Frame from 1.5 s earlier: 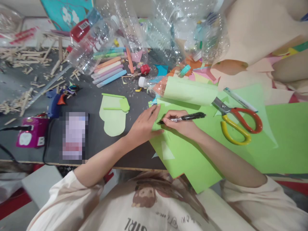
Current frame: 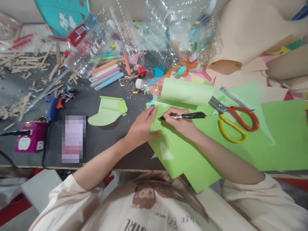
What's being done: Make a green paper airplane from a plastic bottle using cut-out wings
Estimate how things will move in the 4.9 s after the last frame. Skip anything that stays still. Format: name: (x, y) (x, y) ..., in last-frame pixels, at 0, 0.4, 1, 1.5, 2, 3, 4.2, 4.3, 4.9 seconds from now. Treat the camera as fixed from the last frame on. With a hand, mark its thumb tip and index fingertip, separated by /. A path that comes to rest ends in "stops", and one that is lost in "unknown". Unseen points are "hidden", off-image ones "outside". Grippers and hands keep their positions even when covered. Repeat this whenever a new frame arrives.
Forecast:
black pen: (183, 116) (185, 115) (188, 113) (189, 112) (187, 115) (189, 117) (186, 122) (187, 119) (191, 117)
right hand: (164, 116)/(169, 122) (166, 116)/(171, 121) (170, 115)/(174, 120) (170, 115)/(174, 120) (169, 118)/(174, 124) (168, 119)/(174, 124) (167, 121)/(176, 126) (168, 118)/(176, 125) (168, 111)/(167, 115)

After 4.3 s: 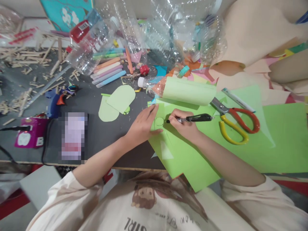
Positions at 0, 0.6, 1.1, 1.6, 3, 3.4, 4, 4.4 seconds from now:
black pen: (189, 119) (192, 117) (183, 127) (183, 127) stops
left hand: (161, 130)/(160, 105) (158, 131)/(157, 107) (159, 131)/(157, 107) (159, 131)/(157, 107) (155, 132)/(157, 108) (155, 135)/(156, 108) stops
right hand: (169, 118)/(177, 124) (169, 111)/(168, 115) (163, 125)/(164, 128) (163, 124)/(164, 128) (161, 128)/(164, 131) (161, 128)/(164, 132) (162, 131)/(165, 134) (162, 132)/(165, 135)

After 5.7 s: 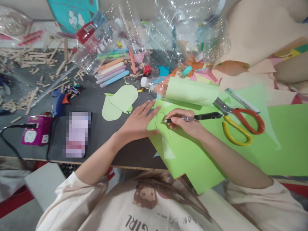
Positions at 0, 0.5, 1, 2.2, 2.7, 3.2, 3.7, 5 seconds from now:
black pen: (193, 118) (192, 121) (191, 122) (192, 124) (191, 126) (191, 127) (190, 128) (202, 113)
right hand: (169, 120)/(167, 122) (169, 120)/(167, 123) (170, 121)/(170, 125) (170, 124)/(170, 129) (169, 128)/(171, 133) (169, 129)/(172, 134) (169, 130)/(171, 135) (177, 106)/(177, 112)

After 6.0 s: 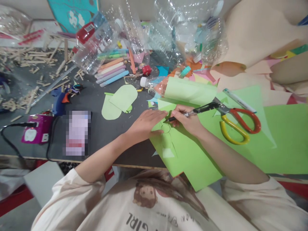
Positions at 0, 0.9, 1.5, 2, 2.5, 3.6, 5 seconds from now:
black pen: (191, 113) (185, 117) (186, 117) (186, 117) (186, 117) (188, 116) (189, 116)
left hand: (164, 132)/(167, 114) (165, 132)/(163, 100) (164, 132)/(164, 102) (164, 133)/(164, 102) (163, 133)/(163, 99) (164, 132)/(162, 104) (161, 129)/(164, 115)
right hand: (168, 112)/(175, 120) (165, 120)/(173, 126) (165, 120)/(171, 125) (166, 117)/(170, 122) (165, 116)/(170, 120) (167, 112)/(174, 119) (169, 116)/(177, 123)

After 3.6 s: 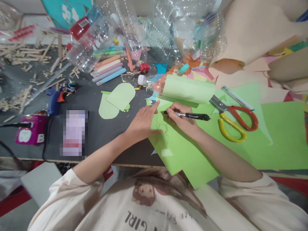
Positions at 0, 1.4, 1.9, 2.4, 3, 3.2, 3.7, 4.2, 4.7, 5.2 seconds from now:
black pen: (187, 115) (188, 115) (197, 109) (191, 108) (191, 109) (191, 108) (191, 107) (191, 107) (191, 109) (195, 109)
left hand: (162, 131)/(160, 102) (160, 128)/(163, 113) (160, 130)/(165, 116) (161, 130)/(165, 116) (161, 131)/(164, 116) (161, 130)/(162, 116) (160, 130)/(162, 116) (161, 130)/(162, 116) (161, 131)/(162, 116) (159, 128)/(160, 111)
right hand: (166, 110)/(173, 117) (167, 115)/(176, 122) (174, 102)/(177, 112) (168, 104)/(174, 113) (170, 106)/(176, 114) (171, 106)/(176, 114) (171, 108)/(177, 115) (172, 109)/(177, 116) (171, 111)/(179, 118) (174, 105)/(173, 113)

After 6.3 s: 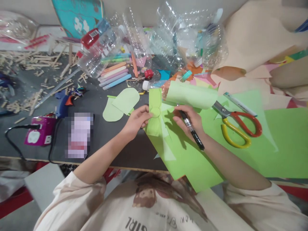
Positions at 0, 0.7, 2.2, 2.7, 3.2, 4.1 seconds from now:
black pen: (191, 129) (164, 137) (164, 137) (164, 137) (164, 137) hidden
red and yellow scissors: (235, 123) (235, 123) hidden (192, 162) (186, 158) (181, 154)
green paper strip with drawn outline: (154, 112) (145, 106) (134, 106) (145, 102) (141, 106) (136, 110)
left hand: (155, 116)/(149, 118) (151, 111)/(147, 121) (160, 114)/(153, 130) (160, 119)/(153, 122) (160, 117)/(154, 130) (163, 121)/(158, 134)
right hand: (173, 117)/(171, 112) (203, 118)/(196, 115) unknown

